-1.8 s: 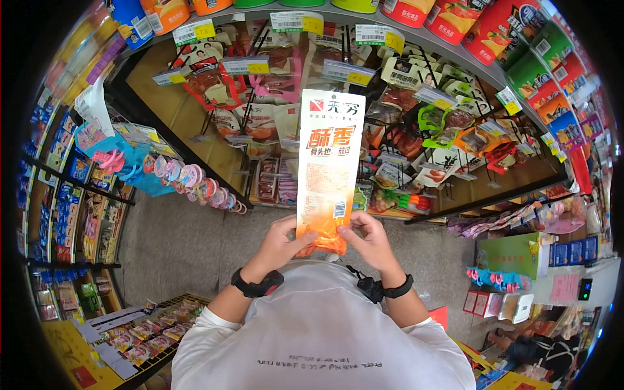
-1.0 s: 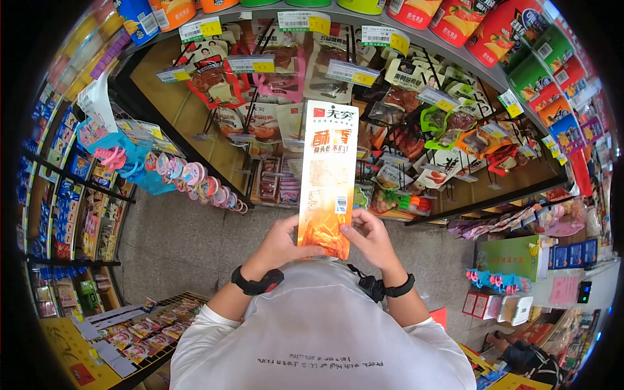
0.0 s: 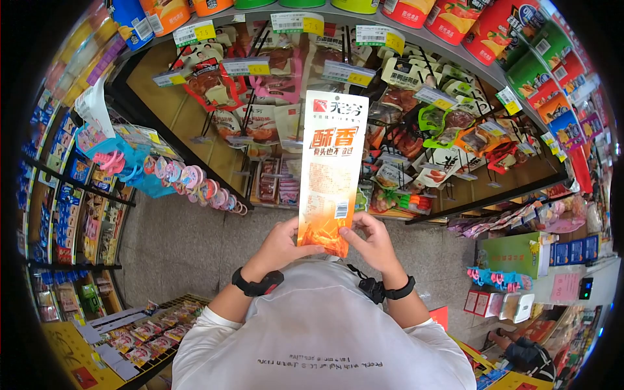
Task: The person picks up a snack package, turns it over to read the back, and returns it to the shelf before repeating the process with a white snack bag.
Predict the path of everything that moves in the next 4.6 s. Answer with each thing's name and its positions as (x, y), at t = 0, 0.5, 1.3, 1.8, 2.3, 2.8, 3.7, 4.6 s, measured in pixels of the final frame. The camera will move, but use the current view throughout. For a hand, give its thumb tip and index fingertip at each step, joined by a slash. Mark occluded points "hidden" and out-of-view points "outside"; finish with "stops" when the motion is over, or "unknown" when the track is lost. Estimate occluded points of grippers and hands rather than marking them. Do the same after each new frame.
white and orange snack pouch: (331, 173) (365, 171) (449, 214) (396, 199) (380, 192) (379, 177) (376, 160) hidden
left hand: (322, 251)/(323, 223) (334, 237)/(336, 210) (405, 252)/(417, 224) (385, 208)/(380, 206) (375, 187)/(369, 187) (372, 174)/(368, 174) (369, 174)/(365, 170) (387, 184)/(386, 182)
right hand: (342, 231)/(342, 223) (359, 225)/(372, 190) (423, 234)/(422, 220) (400, 207)/(398, 200) (385, 194)/(382, 195) (387, 179)/(385, 181) (382, 168)/(382, 166) (408, 162)/(411, 157)

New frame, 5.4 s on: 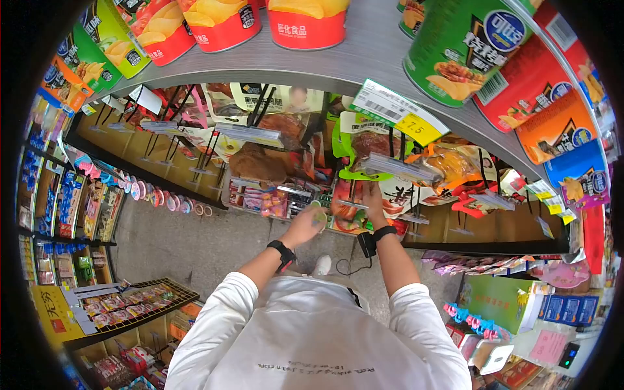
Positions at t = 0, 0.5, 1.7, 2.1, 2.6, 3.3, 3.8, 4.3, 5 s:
dark brown and red snack pouch: (348, 198) (344, 216) (253, 244) (209, 247) (210, 251) (259, 255) (248, 227) (261, 234) (263, 231)
left hand: (325, 220)/(325, 209) (328, 221)/(324, 220) (235, 257)/(236, 252) (194, 270)/(197, 256) (195, 282)/(200, 261) (229, 295)/(235, 281) (233, 282)/(239, 273) (237, 292)/(246, 278) (240, 295)/(248, 280)
right hand: (365, 180)/(366, 176) (358, 207)/(356, 208) (267, 263)/(269, 259) (220, 254)/(224, 246) (214, 276)/(225, 258) (254, 267)/(260, 252) (247, 292)/(249, 277) (258, 295)/(260, 278) (255, 298)/(261, 278)

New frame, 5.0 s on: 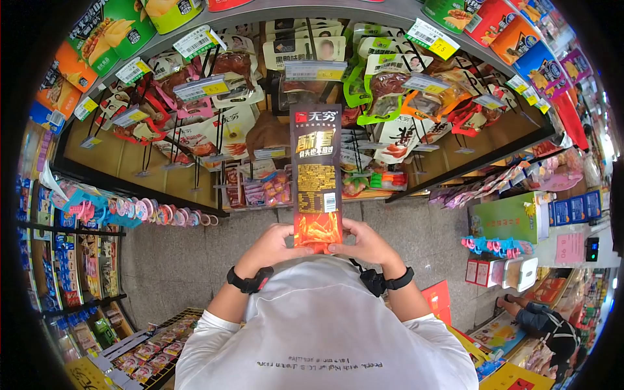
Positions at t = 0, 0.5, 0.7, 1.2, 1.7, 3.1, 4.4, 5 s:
left hand: (313, 253)/(313, 236) (313, 250)/(312, 235) (313, 252)/(311, 237) (311, 255)/(309, 240) (310, 254)/(309, 237) (306, 249)/(306, 237) (300, 249)/(297, 236) (291, 229)/(289, 226)
right hand: (329, 249)/(325, 229) (326, 257)/(322, 219) (325, 256)/(321, 221) (324, 260)/(322, 238) (323, 259)/(319, 238) (325, 257)/(322, 242) (322, 251)/(319, 246) (323, 256)/(317, 247)

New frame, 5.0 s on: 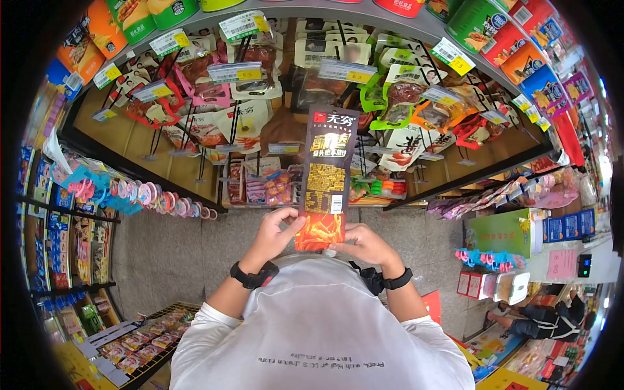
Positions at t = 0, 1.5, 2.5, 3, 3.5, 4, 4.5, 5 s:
left hand: (303, 221)/(301, 219) (300, 219)/(295, 221) (306, 226)/(308, 218) (316, 243)/(319, 230) stops
right hand: (333, 250)/(327, 241) (331, 249)/(326, 239) (330, 245)/(325, 231) (336, 232)/(328, 225) (336, 232)/(329, 225) unknown

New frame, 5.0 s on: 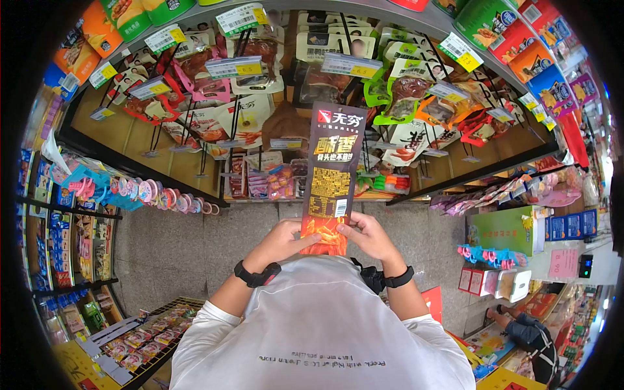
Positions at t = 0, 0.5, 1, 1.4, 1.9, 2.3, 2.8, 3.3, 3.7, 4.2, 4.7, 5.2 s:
dark brown and red snack pouch: (331, 179) (333, 181) (332, 185) (332, 185) (331, 184) (330, 186) (331, 190) (383, 196) (408, 183) (406, 203) (407, 194) (397, 180)
left hand: (320, 238)/(323, 229) (321, 241)/(325, 231) (321, 244)/(324, 234) (320, 244)/(324, 234) (320, 244)/(323, 234) (320, 242)/(323, 232) (321, 243)/(322, 227) (356, 242)/(363, 236) (379, 220)/(381, 211) (394, 201)/(392, 188) (390, 199)/(390, 188) (383, 197)/(380, 189)
right hand: (339, 228)/(333, 220) (340, 231)/(334, 223) (340, 234)/(333, 226) (340, 234)/(333, 226) (339, 234)/(333, 226) (339, 237)/(336, 229) (345, 234)/(339, 229) (386, 223)/(361, 199) (397, 217)/(401, 189) (412, 203)/(414, 188) (421, 193)/(425, 193) (407, 198)/(409, 193)

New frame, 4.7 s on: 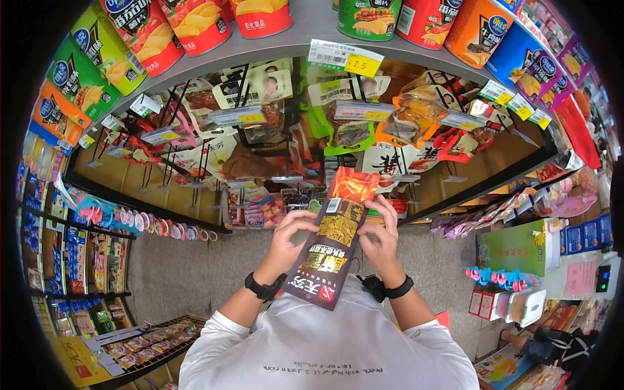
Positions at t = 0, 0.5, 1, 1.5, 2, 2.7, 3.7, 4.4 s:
dark brown and red snack pouch: (334, 235) (331, 219) (331, 222) (336, 201) (336, 196) (331, 171) (339, 163) (339, 163)
left hand: (318, 240)/(317, 229) (317, 237)/(314, 229) (322, 230)/(316, 224) (325, 208)/(321, 204) (325, 203)/(322, 198) (310, 226)/(306, 210) (307, 255)/(309, 248) (236, 251)/(235, 243)
right hand: (360, 232)/(362, 232) (350, 236)/(353, 230) (337, 232)/(338, 224) (343, 209)/(343, 203) (344, 203)/(345, 200) (342, 166)/(342, 163) (336, 371)/(349, 359) unknown

